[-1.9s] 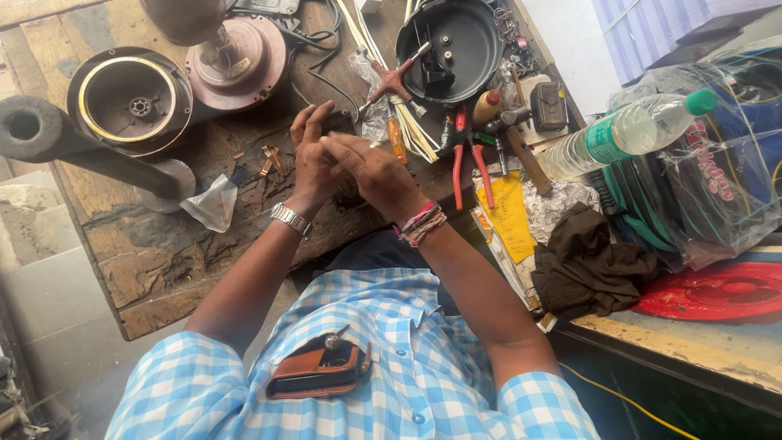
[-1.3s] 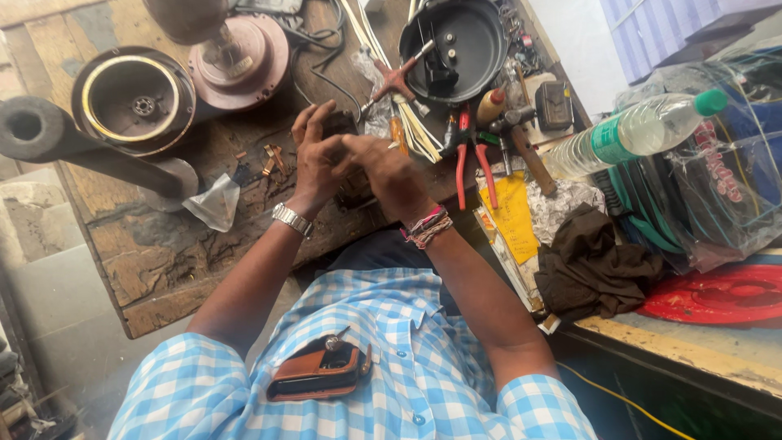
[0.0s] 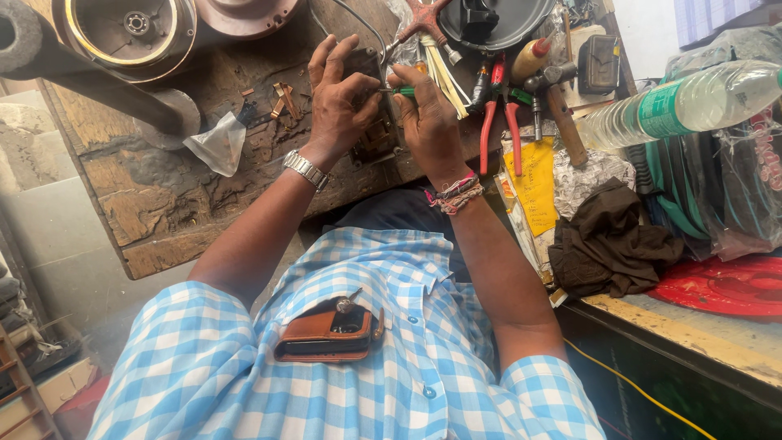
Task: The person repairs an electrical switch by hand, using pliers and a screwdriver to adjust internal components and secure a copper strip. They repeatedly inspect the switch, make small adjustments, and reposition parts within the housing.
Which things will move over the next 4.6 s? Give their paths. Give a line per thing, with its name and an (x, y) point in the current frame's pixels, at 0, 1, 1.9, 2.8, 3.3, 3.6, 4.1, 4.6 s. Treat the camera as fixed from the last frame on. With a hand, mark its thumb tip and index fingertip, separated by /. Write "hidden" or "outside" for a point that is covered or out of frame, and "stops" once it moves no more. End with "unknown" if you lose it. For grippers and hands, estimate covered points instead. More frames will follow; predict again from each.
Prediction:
right hand: (397, 94)/(399, 67) (387, 104)/(360, 89) (374, 105)/(355, 64) (382, 101)/(367, 70) (398, 87)/(399, 62) (394, 83)/(394, 59) (382, 99)/(361, 84) (371, 98)/(358, 57)

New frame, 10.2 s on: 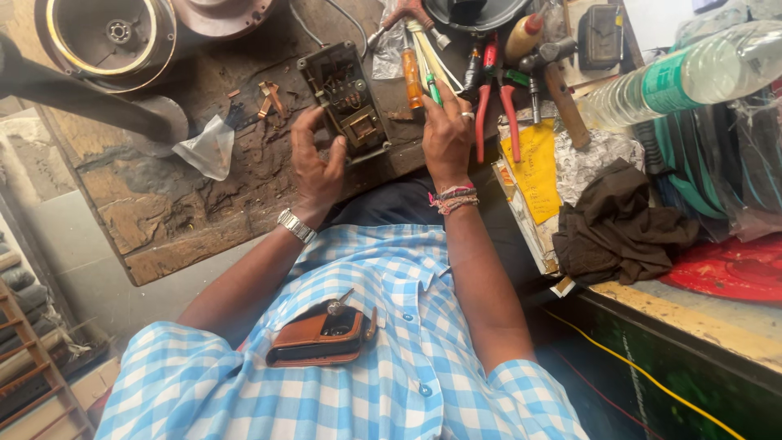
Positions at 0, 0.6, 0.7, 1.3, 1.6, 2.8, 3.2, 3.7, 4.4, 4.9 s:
copper contact strip: (265, 105) (265, 105) (265, 105) (238, 94) (245, 86) (268, 91) (261, 88) (299, 82) (306, 76) (292, 77)
left hand: (339, 136)/(323, 109) (240, 91)/(238, 90) (249, 100)/(242, 98) (238, 108)/(228, 110) (244, 100)/(239, 100) (274, 91)/(269, 85) (267, 84)/(263, 79) (273, 71)/(274, 64) (305, 78)/(300, 48) (290, 71)/(287, 52)
right hand: (428, 112)/(423, 95) (387, 130)/(394, 119) (387, 130)/(392, 119) (384, 131)/(387, 125) stops

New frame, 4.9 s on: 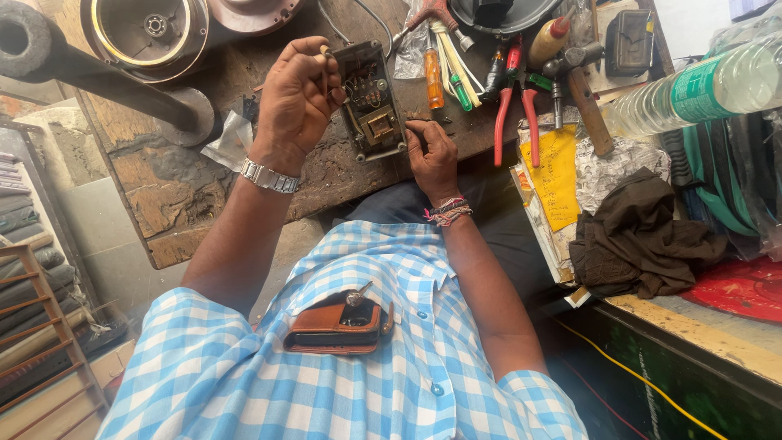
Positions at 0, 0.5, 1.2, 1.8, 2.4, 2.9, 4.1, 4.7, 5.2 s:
copper contact strip: (325, 66) (328, 62) (328, 59) (323, 69) (322, 59) (324, 57) (286, 86) stops
left hand: (322, 62)/(320, 43) (323, 60)/(324, 49) (323, 54)/(323, 47) (316, 75)/(322, 58) (322, 78)/(312, 36) (317, 61)/(317, 51) (249, 62)/(245, 74) (310, 85)/(301, 86) (317, 81)/(326, 76)

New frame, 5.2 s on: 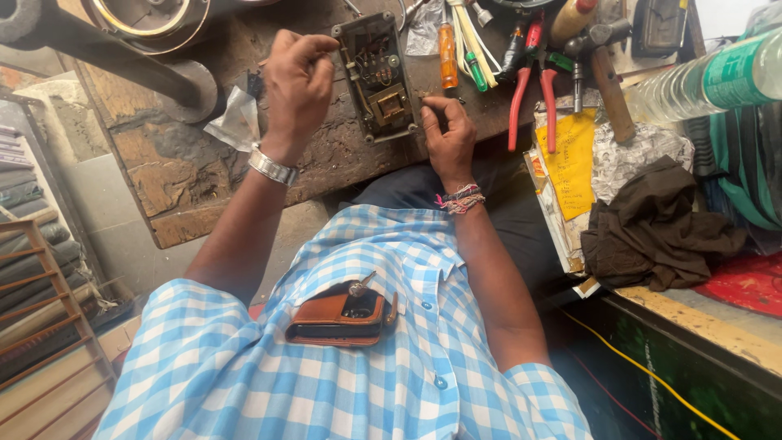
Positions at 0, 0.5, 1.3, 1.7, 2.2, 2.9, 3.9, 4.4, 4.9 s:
open electrical switch box: (375, 77) (375, 77) (380, 78) (379, 79) (392, 75) (394, 74) (390, 77) stops
copper contact strip: hidden (390, 102) (437, 95) (415, 101) (419, 96) (420, 102) (392, 52) stops
left hand: (322, 53)/(332, 48) (382, 101)/(384, 92) (361, 88)/(348, 58) (354, 74)/(361, 39) (373, 59)/(378, 41) (385, 52)/(388, 39) (359, 44)/(377, 43) (367, 43)/(379, 44) (367, 47)/(383, 41)
right hand: (424, 106)/(428, 98) (401, 112)/(404, 103) (445, 110)/(449, 100) (431, 112)/(429, 99) (434, 107)/(436, 95) (435, 112)/(434, 100) (408, 55)/(409, 47) (402, 60)/(409, 52) (404, 62)/(408, 58)

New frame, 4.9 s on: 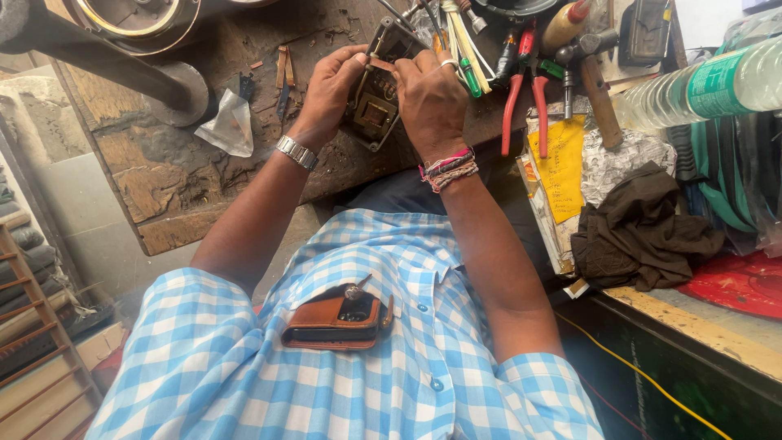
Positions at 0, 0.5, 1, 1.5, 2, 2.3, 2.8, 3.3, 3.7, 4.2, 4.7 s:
open electrical switch box: (380, 86) (379, 87) (378, 87) (377, 89) (380, 84) (382, 88) (383, 88) (387, 87) (385, 88) (385, 91) (343, 62)
copper contact strip: (381, 65) (381, 66) (374, 62) (375, 65) (379, 67) (389, 73) (385, 70) (386, 70) (383, 67) (383, 71) (349, 57)
left hand: (360, 57)/(375, 51) (360, 57)/(377, 57) (363, 56)/(377, 64) (364, 54)/(375, 64) (363, 55)/(374, 64) (365, 54)/(373, 68) (366, 56)/(374, 67) (370, 55)/(382, 65) (369, 58)/(383, 69) (368, 61)/(375, 68) (336, 35)/(347, 32)
right hand: (397, 72)/(401, 69) (393, 75)/(403, 73) (384, 71)/(385, 62) (383, 72)/(384, 71) (391, 77)/(392, 67) (403, 64)/(395, 57) (400, 75)/(395, 65) (403, 73)/(398, 67) (394, 72)/(392, 64) (391, 58)/(391, 50) (482, 115)/(513, 81)

